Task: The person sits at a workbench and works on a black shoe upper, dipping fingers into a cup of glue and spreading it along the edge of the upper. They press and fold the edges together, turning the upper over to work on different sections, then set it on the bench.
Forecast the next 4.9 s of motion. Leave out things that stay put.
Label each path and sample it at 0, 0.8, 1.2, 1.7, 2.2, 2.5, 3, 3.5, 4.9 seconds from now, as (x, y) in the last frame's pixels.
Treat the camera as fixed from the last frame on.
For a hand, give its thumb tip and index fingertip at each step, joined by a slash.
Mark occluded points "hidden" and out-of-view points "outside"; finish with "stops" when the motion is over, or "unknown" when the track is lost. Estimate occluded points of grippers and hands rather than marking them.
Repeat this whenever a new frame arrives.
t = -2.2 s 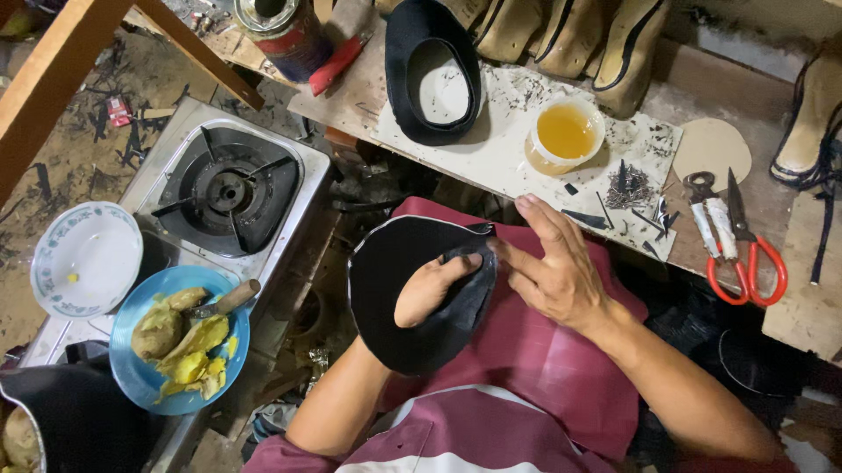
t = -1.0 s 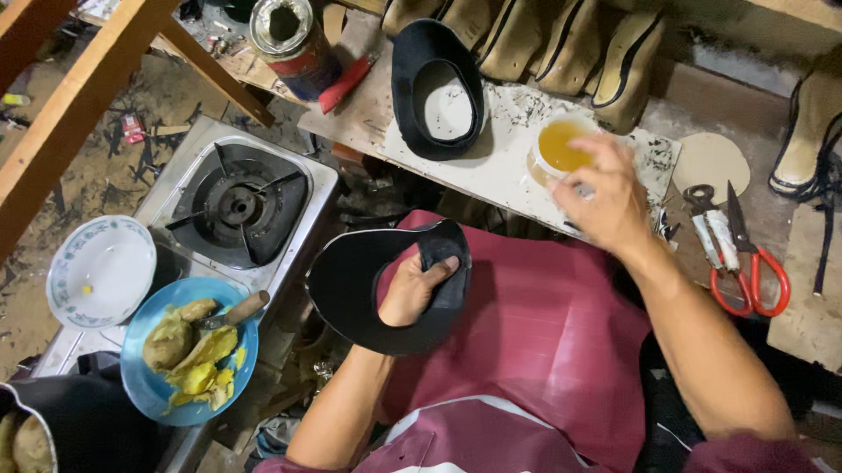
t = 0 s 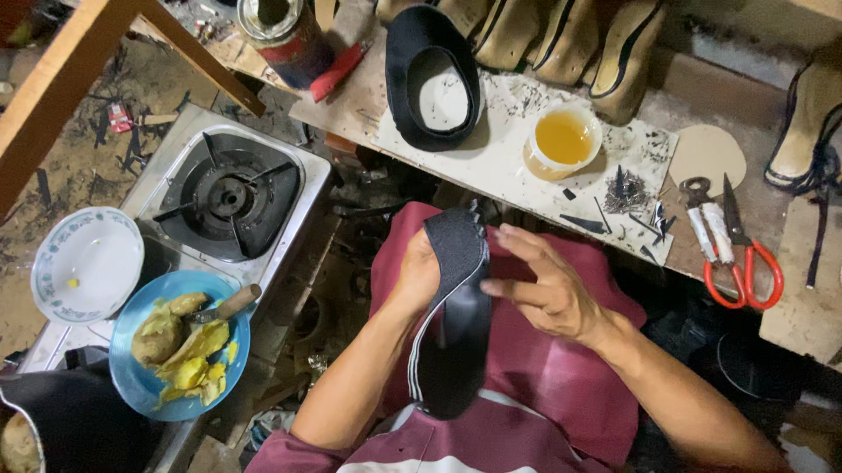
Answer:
black shoe upper: (451, 310) (414, 309) (452, 310) (446, 300) (439, 292) (429, 280) (436, 284) (417, 274) (417, 287)
left hand: (463, 237)/(466, 228) (427, 228)/(426, 227) (461, 237)/(464, 237) (462, 238)/(475, 244) (460, 245)/(477, 251) (450, 229)/(466, 231) (473, 268)/(479, 289) (456, 259)/(465, 266) (457, 246)/(477, 255)
right hand: (520, 286)/(494, 280) (542, 194)/(552, 184) (508, 273)/(483, 252) (497, 283)/(493, 242) (517, 285)/(492, 273) (521, 284)/(501, 273) (536, 182)/(550, 147) (538, 248)/(532, 236) (516, 288)/(513, 250)

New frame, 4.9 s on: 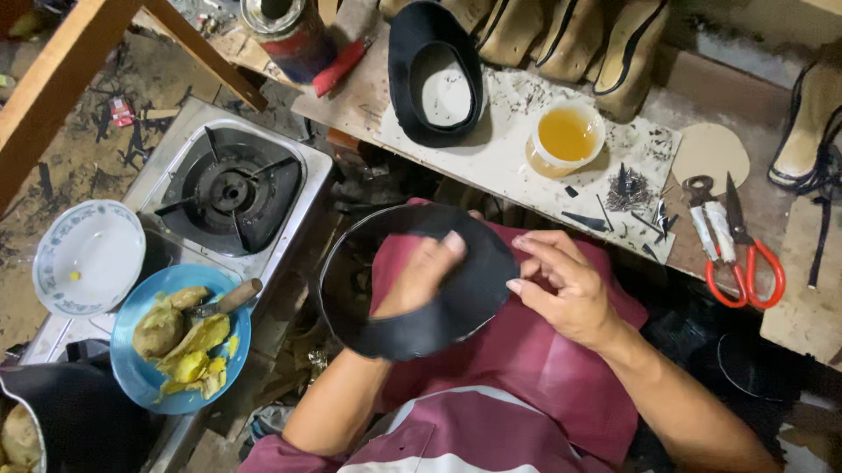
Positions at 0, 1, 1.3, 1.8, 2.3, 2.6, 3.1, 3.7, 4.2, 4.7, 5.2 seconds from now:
black shoe upper: (418, 282) (422, 301) (401, 293) (412, 298) (405, 277) (418, 285) (449, 294) (452, 281) (450, 283) (444, 268) (438, 257)
left hand: (459, 243)/(478, 251) (477, 279)/(489, 269) (460, 266)/(474, 261) (454, 248)/(466, 254) (414, 238)/(426, 273) (426, 253)/(440, 265) (470, 270)/(484, 282) (478, 261)/(479, 273) (480, 269)/(456, 299) (473, 271)/(455, 290) (466, 263)/(463, 271)
right hand: (517, 285)/(514, 246) (532, 269)/(498, 254) (531, 286)/(503, 278) (519, 287)/(497, 282) (543, 176)/(562, 135) (543, 192)/(555, 178) (512, 268)/(493, 246) (501, 291)/(501, 251) (518, 286)/(496, 263) (501, 300)/(496, 268) (511, 310)/(487, 299)

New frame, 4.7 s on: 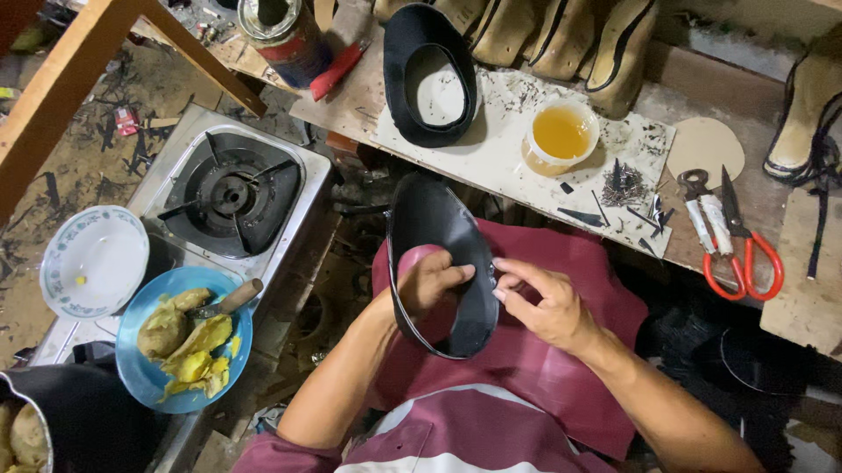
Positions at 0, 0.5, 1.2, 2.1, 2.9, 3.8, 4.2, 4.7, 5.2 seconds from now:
black shoe upper: (443, 267) (437, 257) (430, 251) outside outside hidden hidden hidden hidden
black shoe upper: (430, 74) (430, 74) (430, 74) (430, 74) (430, 74) (430, 74) (442, 99) (449, 304) (423, 307)
left hand: (472, 270)/(454, 289) (465, 262)/(463, 270) (456, 232)/(466, 242) (466, 268)/(475, 262) (457, 268)/(464, 262) (453, 174)/(435, 123) (442, 183)/(436, 184) (463, 254)/(470, 243) (503, 278)/(482, 274)
right hand: (499, 297)/(494, 266) (510, 307)/(485, 296) (479, 326)/(524, 251) outside outside (561, 240)/(588, 198) (553, 264)/(567, 230) (510, 258)/(515, 227) (501, 276)/(500, 247)

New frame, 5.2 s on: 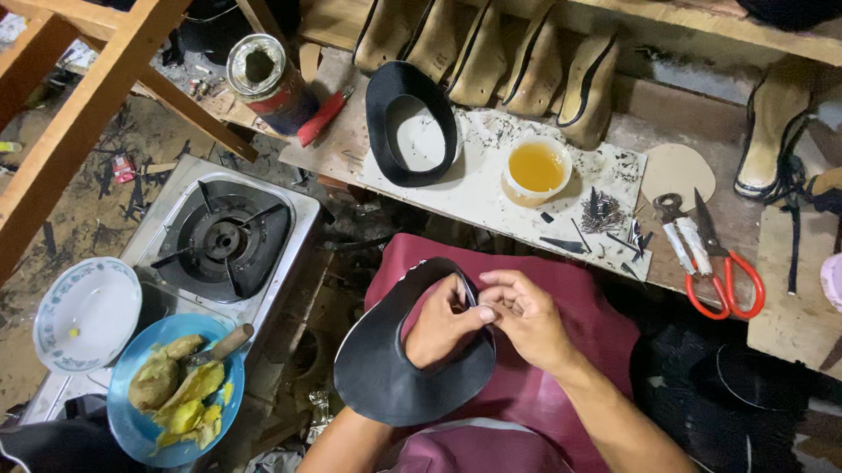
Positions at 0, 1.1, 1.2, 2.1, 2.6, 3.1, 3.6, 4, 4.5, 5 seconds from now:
black shoe upper: (413, 344) (407, 323) (416, 319) (439, 279) (441, 299) (421, 304) (408, 305) (445, 321) (434, 325) (448, 315)
left hand: (492, 308)/(471, 305) (439, 310)/(444, 283) (441, 307)/(447, 281) (457, 294)/(466, 256) (454, 301)/(458, 282) (444, 297)/(450, 273) (434, 288)/(440, 269) (462, 293)/(463, 253) (455, 300)/(467, 256) (455, 286)/(460, 247)
right hand: (491, 306)/(488, 277) (499, 252)/(511, 225) (511, 209)/(530, 180) (517, 289)/(478, 276) (524, 309)/(482, 296) (536, 234)/(527, 216) (528, 220)/(535, 210) (507, 313)/(475, 293) (507, 323)/(498, 318) (510, 320)/(487, 297)

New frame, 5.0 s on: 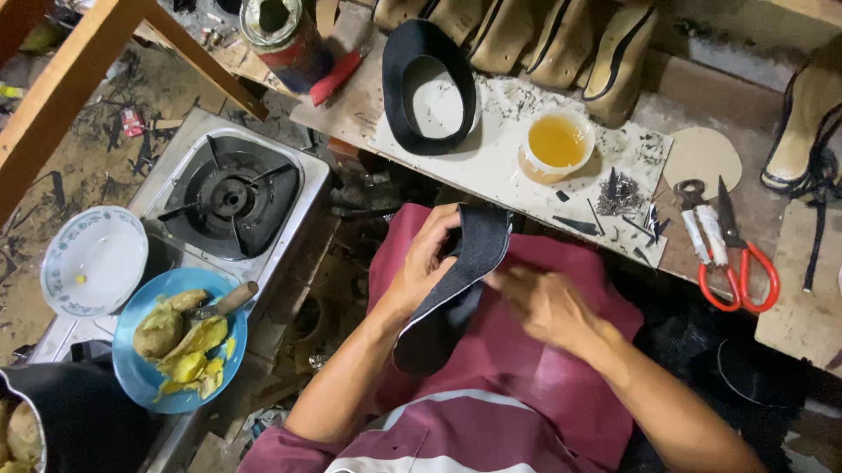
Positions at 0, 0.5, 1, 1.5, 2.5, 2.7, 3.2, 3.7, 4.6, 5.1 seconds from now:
black shoe upper: (454, 286) (465, 289) (450, 285) (478, 301) (417, 321) (432, 289) (444, 304) (452, 316) (419, 317) (442, 309)
left hand: (462, 259)/(470, 220) (459, 269)/(472, 225) (471, 263)/(470, 221) (462, 263)/(444, 243) (452, 267)/(460, 270) (458, 262)/(469, 262) (475, 273)/(488, 269) (477, 265)/(485, 259) (462, 271)/(473, 270) (464, 262)/(472, 258)
right hand: (514, 298)/(492, 274) (511, 300)/(501, 286) (524, 291)/(513, 271) (481, 280)/(495, 231) (540, 175)/(558, 154) (537, 208)/(544, 200) (520, 275)/(496, 247) (519, 288)/(492, 270) (547, 207)/(540, 186) (541, 208)/(546, 195)

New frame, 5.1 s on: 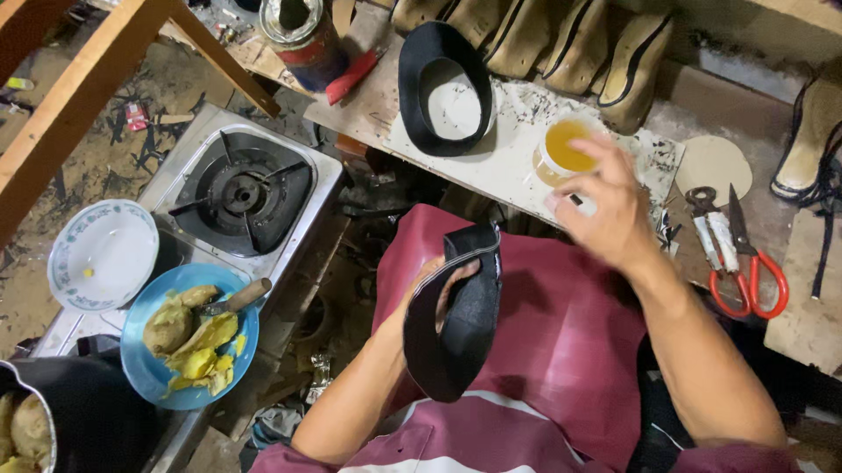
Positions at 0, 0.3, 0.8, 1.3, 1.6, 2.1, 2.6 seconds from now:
black shoe upper: (453, 310) (471, 314) (478, 291) (485, 279) (444, 302) (459, 305) (473, 295)
left hand: (476, 263)/(482, 260) (478, 263)/(492, 259) (472, 250)/(485, 244) (457, 242)/(466, 223) (441, 230)/(454, 237) (463, 240)/(475, 243) (459, 230)/(473, 233)
right hand: (554, 211)/(559, 198) (529, 290)/(507, 240) (538, 292)/(509, 277) (545, 263)/(536, 240) (549, 180)/(566, 145) (527, 266)/(518, 241) (498, 303)/(498, 260)

